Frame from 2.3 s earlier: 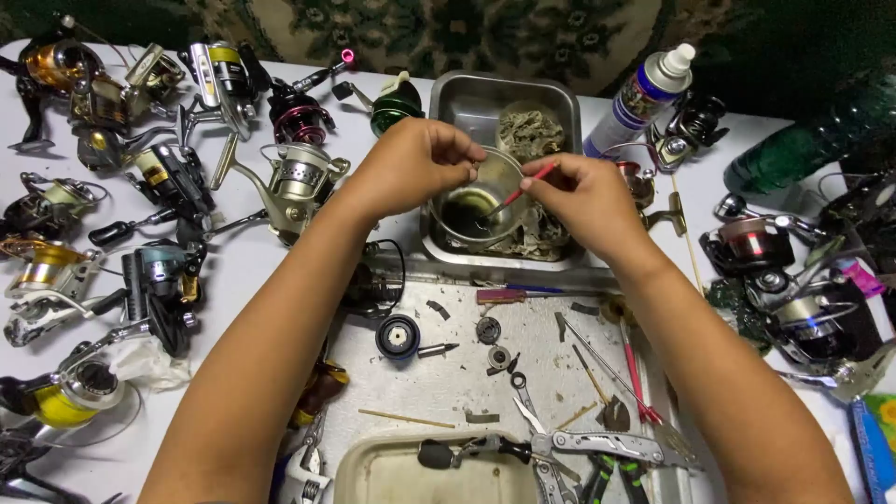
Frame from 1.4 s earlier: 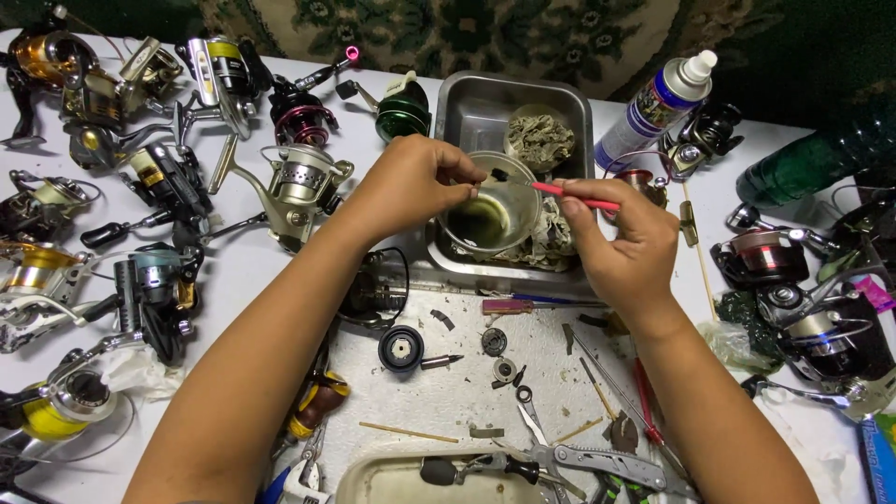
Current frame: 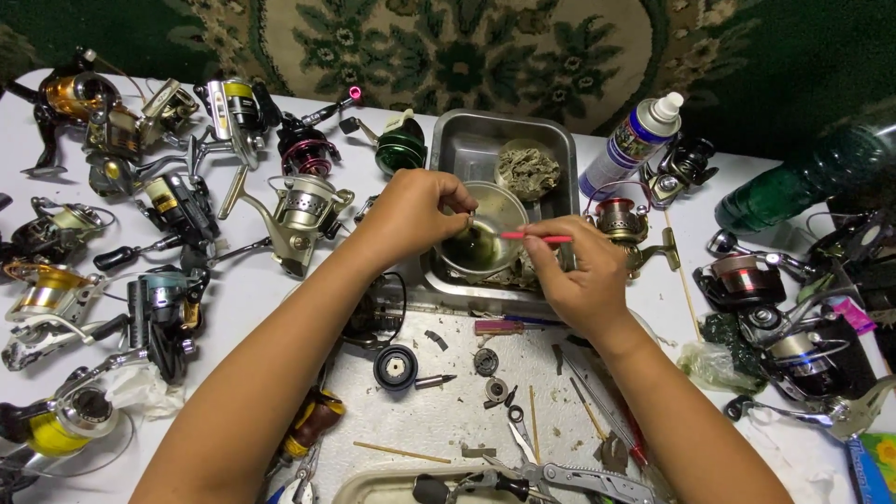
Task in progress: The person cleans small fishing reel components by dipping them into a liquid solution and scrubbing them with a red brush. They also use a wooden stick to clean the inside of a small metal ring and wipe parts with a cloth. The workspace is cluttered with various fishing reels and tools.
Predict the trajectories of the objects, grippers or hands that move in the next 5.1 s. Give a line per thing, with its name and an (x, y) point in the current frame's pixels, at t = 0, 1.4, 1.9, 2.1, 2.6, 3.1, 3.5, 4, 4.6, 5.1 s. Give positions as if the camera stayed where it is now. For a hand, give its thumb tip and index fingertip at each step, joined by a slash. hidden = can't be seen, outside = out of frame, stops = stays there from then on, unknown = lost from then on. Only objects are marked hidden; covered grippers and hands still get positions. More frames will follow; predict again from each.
red-handled brush: (521, 235) (545, 230) (546, 228) (539, 232) (535, 236) (548, 227) (553, 228) (531, 229) (524, 222) (524, 222)
left hand: (463, 221)/(470, 211) (471, 204)/(480, 199) (470, 224)/(481, 205) (469, 224)/(480, 205) (473, 230)/(482, 210) (473, 233)/(483, 213) (474, 224)/(482, 214) (473, 206)/(490, 206) (476, 216)/(486, 215) (481, 217)/(494, 214)
right hand: (526, 235)/(526, 232) (558, 231)/(557, 230) (555, 232)/(554, 228) (553, 238)/(550, 232) (549, 239)/(545, 236) (561, 228)/(559, 225) (568, 229)/(566, 226) (540, 228)/(551, 218) (539, 219)/(558, 174) (579, 315)/(570, 300)

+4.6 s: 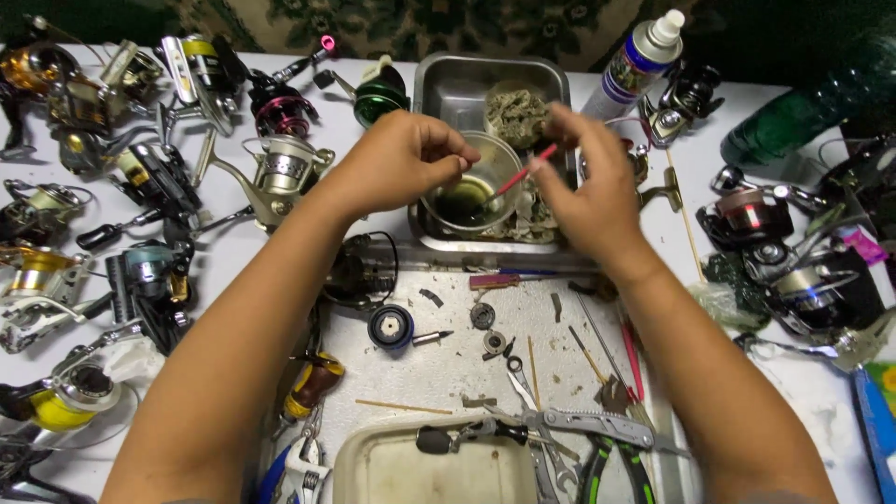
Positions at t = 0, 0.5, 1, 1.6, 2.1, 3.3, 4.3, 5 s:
small dark gray strip: (431, 297) (431, 297) (431, 297) (426, 292) hidden (515, 178) (516, 189) (519, 194)
left hand: (462, 163)/(472, 162) (467, 164)/(480, 160) (463, 158)/(477, 160) (459, 159)/(465, 151) (475, 128)/(479, 121) (506, 178)/(509, 159) (507, 196)/(508, 154) (512, 194)/(520, 164)
right hand: (528, 162)/(546, 110) (575, 260)/(565, 246) (546, 300)/(548, 278) (423, 301)/(449, 299) (454, 251)/(447, 249) (512, 181)/(512, 158) (522, 194)/(518, 176) (517, 207)/(522, 185)

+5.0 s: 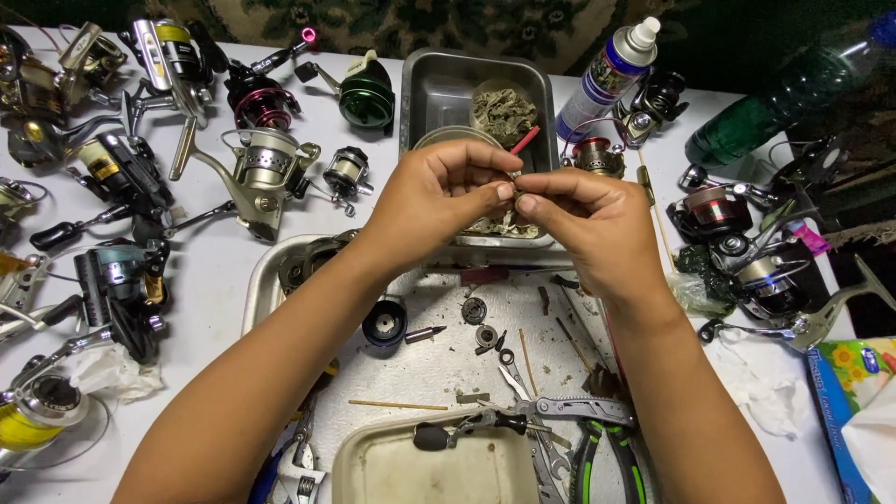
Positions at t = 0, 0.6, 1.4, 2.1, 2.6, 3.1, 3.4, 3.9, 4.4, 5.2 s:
small metal ring: (512, 179) (525, 188) (518, 189) (522, 191) (521, 203) (519, 203) (512, 207) (501, 214) stops
small dark gray strip: (515, 190) (529, 191) (528, 192) (526, 193) hidden hidden hidden (504, 218) stops
left hand: (512, 190)/(518, 162) (518, 193)/(525, 169) (520, 195)/(522, 175) (521, 192)/(522, 178) (515, 209)/(522, 193) (513, 211)/(522, 182) (507, 215)/(520, 178) (494, 215)/(512, 169) (493, 212)/(513, 155) (492, 213)/(515, 147)
right hand: (515, 203)/(518, 181) (527, 195)/(532, 179) (521, 201)/(520, 187) (526, 196)/(528, 183) (524, 208)/(522, 198) (516, 212)/(516, 201) (513, 215)/(512, 204) (502, 223)/(504, 213) (506, 211)/(501, 204) (510, 207)/(501, 206)

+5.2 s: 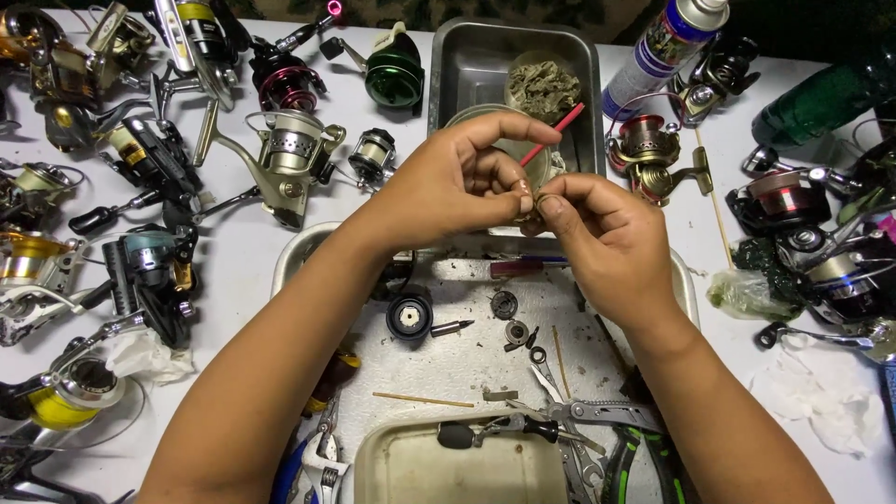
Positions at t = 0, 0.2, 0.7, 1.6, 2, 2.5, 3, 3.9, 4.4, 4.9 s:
small metal ring: (535, 202) (533, 202) (533, 204) (536, 201) (539, 199) (537, 193) (546, 187) (560, 194) (555, 198) (559, 189)
small dark gray strip: (538, 206) (536, 204) (536, 206) (540, 203) (543, 199) (547, 194) (550, 188) (563, 196) (557, 199) (563, 185)
left hand: (526, 204)/(554, 129) (526, 203)/(550, 126) (524, 201)/(552, 123) (526, 200)/(551, 117) (529, 203)/(556, 117) (529, 193)/(551, 116) (540, 191)/(554, 127) (556, 196)/(569, 133) (559, 201)/(581, 140) (547, 197)/(559, 140)
right hand: (546, 197)/(536, 195) (544, 201)/(540, 194) (540, 205)/(540, 192) (546, 200)/(543, 190) (552, 192)/(540, 192) (552, 187)/(543, 181) (558, 188)/(559, 175) (568, 199)/(568, 188) (560, 198)/(569, 182) (570, 188)/(572, 177)

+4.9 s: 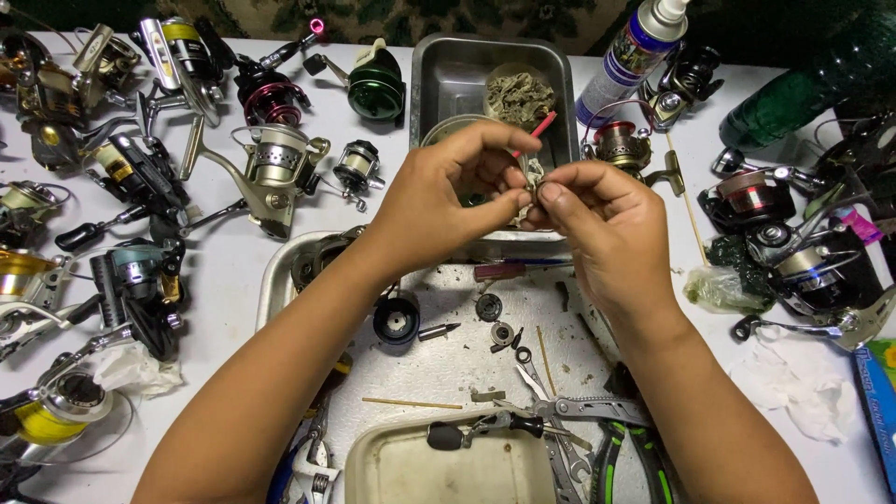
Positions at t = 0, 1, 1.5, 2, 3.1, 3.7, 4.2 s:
small metal ring: (533, 192) (535, 185) (531, 203) (534, 212) (538, 195) (542, 192) (536, 187)
left hand: (522, 200)/(530, 146) (526, 182)/(532, 165) (527, 207)/(535, 159) (526, 215)/(544, 161) (531, 206)/(540, 174) (537, 203)/(545, 178) (532, 197)/(533, 178)
right hand: (544, 191)/(546, 181) (556, 195)/(553, 178) (539, 208)/(536, 190) (543, 216)/(538, 202) (548, 202)/(548, 186) (554, 193)/(553, 182) (541, 196)/(548, 180)

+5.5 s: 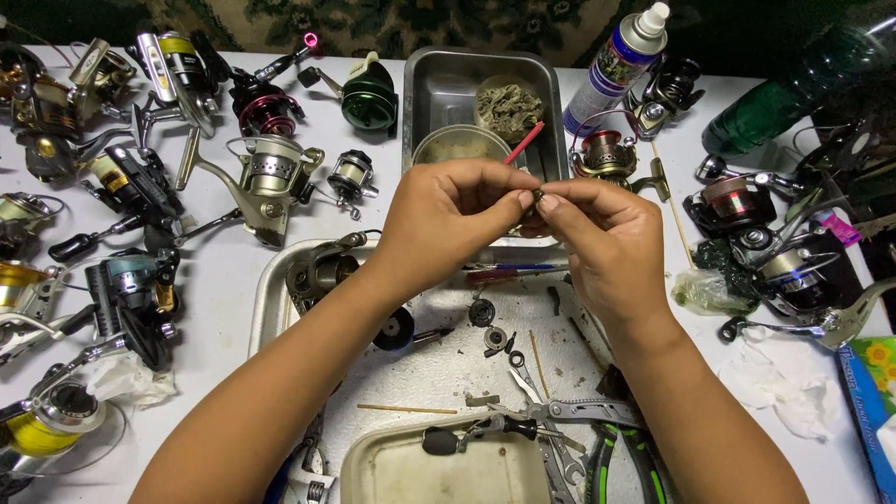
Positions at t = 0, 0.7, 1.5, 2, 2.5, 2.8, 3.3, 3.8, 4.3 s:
left hand: (531, 201)/(540, 183) (524, 210)/(529, 198) stops

